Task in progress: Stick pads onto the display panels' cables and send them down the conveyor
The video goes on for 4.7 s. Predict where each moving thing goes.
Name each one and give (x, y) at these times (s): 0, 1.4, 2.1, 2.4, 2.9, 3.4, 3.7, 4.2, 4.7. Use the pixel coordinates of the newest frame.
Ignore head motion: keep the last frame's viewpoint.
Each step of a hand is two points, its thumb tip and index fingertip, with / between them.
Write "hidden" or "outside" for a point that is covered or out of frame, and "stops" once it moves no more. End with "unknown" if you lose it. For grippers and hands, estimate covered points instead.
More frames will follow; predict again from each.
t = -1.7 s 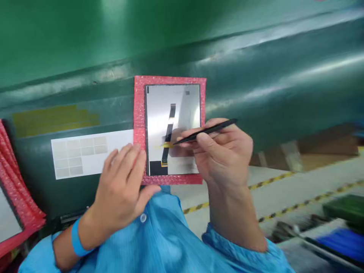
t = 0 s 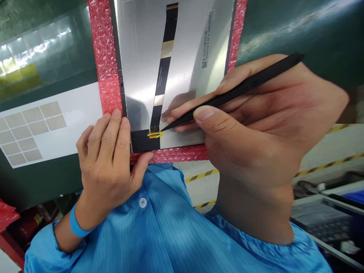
black tweezers: (232, 93) (238, 107) (49, 106) (53, 103) (152, 70) (201, 89) (204, 84) stops
yellow tape piece: (155, 135) hidden hidden hidden (115, 156) hidden hidden hidden hidden
gray adhesive pad: (56, 123) (56, 123) (56, 123) (62, 136) (116, 131) (154, 136) stops
white sheet of gray pads: (51, 124) (51, 124) (63, 140) (65, 139) (56, 137) (53, 131) stops
left hand: (149, 153)/(133, 118) (162, 168)/(155, 135) (69, 144)/(50, 117) (70, 144)/(52, 115) (63, 141)/(44, 117) (135, 150)/(134, 132) (136, 148)/(135, 132) (134, 148)/(144, 135) (136, 149)/(139, 134)
right hand: (187, 110)/(215, 94) (202, 106)/(230, 108) (40, 119)/(51, 104) (43, 117)/(55, 102) (125, 88)/(159, 59) (173, 99)/(194, 87) (178, 99)/(196, 85) (176, 101)/(193, 87) (177, 101)/(192, 86)

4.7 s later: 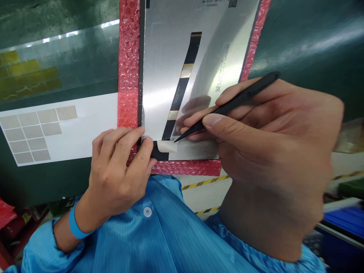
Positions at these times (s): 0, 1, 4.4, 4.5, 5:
black tweezers: (227, 107) (236, 111) (308, 58) (305, 61) (310, 84)
gray adhesive pad: (167, 146) (165, 145) hidden hidden outside
left hand: (147, 157)/(153, 144) (147, 157)/(161, 147) unknown
right hand: (197, 117)/(215, 106) (203, 114)/(229, 109) outside/(270, 60) outside/(281, 58) (326, 64)/(311, 80)

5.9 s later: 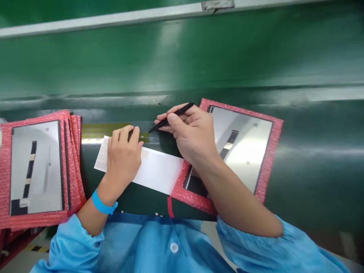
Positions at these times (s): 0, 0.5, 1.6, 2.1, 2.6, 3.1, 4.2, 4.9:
black tweezers: (172, 118) (170, 117) (281, 176) (283, 176) (283, 176) (284, 176) (284, 185) (172, 147)
yellow tape piece: hidden (145, 135) (227, 178) (225, 177) (225, 177) (224, 176) (214, 182) hidden
left hand: (138, 141)/(139, 128) (138, 140)/(141, 129) (205, 183)/(215, 169) (204, 183)/(215, 170) (205, 183)/(216, 170) (205, 184)/(217, 172) (171, 182)/(167, 158) (145, 170)/(139, 151)
right hand: (164, 113)/(169, 113) (163, 113)/(168, 116) (271, 165)/(277, 172) (266, 168)/(272, 172) (266, 168)/(270, 172) (266, 167)/(265, 171) (274, 174)/(285, 183) (165, 142)/(171, 145)

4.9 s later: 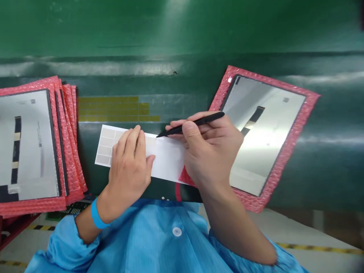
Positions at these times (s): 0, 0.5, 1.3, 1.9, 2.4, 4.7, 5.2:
black tweezers: (191, 125) (202, 129) (302, 153) (302, 152) (337, 162) outside (360, 132)
display panel on red bubble wrap: hidden hidden hidden hidden hidden outside (267, 46)
gray adhesive pad: (151, 140) (158, 145) (229, 162) (226, 164) (217, 165) hidden hidden
left hand: (151, 154)/(145, 132) (151, 153)/(146, 130) (212, 167)/(224, 155) (209, 166)/(230, 158) (218, 172)/(228, 160) outside unknown
right hand: (182, 119)/(188, 123) (201, 118)/(206, 123) (293, 140)/(299, 148) (287, 142)/(297, 148) (322, 149)/(335, 156) outside/(339, 123) outside/(354, 126)

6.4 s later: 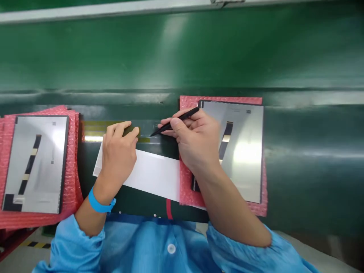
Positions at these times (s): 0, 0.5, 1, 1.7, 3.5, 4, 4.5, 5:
black tweezers: (175, 122) (173, 123) (287, 169) (297, 165) hidden (152, 153) (261, 158) (279, 161)
yellow tape piece: (144, 140) (146, 141) (226, 177) (226, 175) hidden (213, 180) (213, 180) hidden
gray adhesive pad: (131, 154) (131, 154) (131, 154) (131, 154) hidden (130, 165) (210, 170) (228, 176)
white sheet of gray pads: (145, 171) (145, 171) (145, 171) (145, 171) (145, 171) (144, 170) (144, 167) (135, 166)
left hand: (133, 138)/(140, 131) (134, 137)/(141, 131) (199, 171)/(208, 162) (210, 181)/(217, 169) (144, 172)/(141, 149) (138, 171)/(129, 148) (138, 167)/(137, 147) (213, 183)/(215, 169)
right hand: (169, 118)/(174, 118) (165, 116)/(174, 119) (284, 160)/(285, 163) (272, 155)/(282, 162) unknown

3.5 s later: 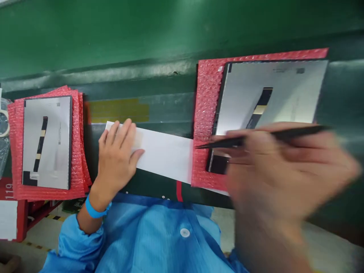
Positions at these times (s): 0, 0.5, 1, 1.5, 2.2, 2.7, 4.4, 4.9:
black tweezers: hidden (160, 130) (309, 125) (334, 132) (336, 129) (338, 129) (308, 149) hidden
display panel on red bubble wrap: (264, 115) (264, 115) (264, 115) (264, 115) (264, 115) (264, 115) (236, 121) (67, 146)
gray adhesive pad: hidden (136, 147) (230, 146) (254, 155) (252, 154) (249, 157) (216, 152) (50, 188)
white sheet of gray pads: (154, 153) (152, 153) (153, 150) (142, 149) stops
left hand: (152, 153)/(148, 128) (145, 152)/(136, 129) (145, 148)/(143, 126) (233, 164)/(238, 147) (233, 165)/(239, 148) (228, 164)/(245, 150) (247, 127)/(216, 121) (46, 145)/(43, 130)

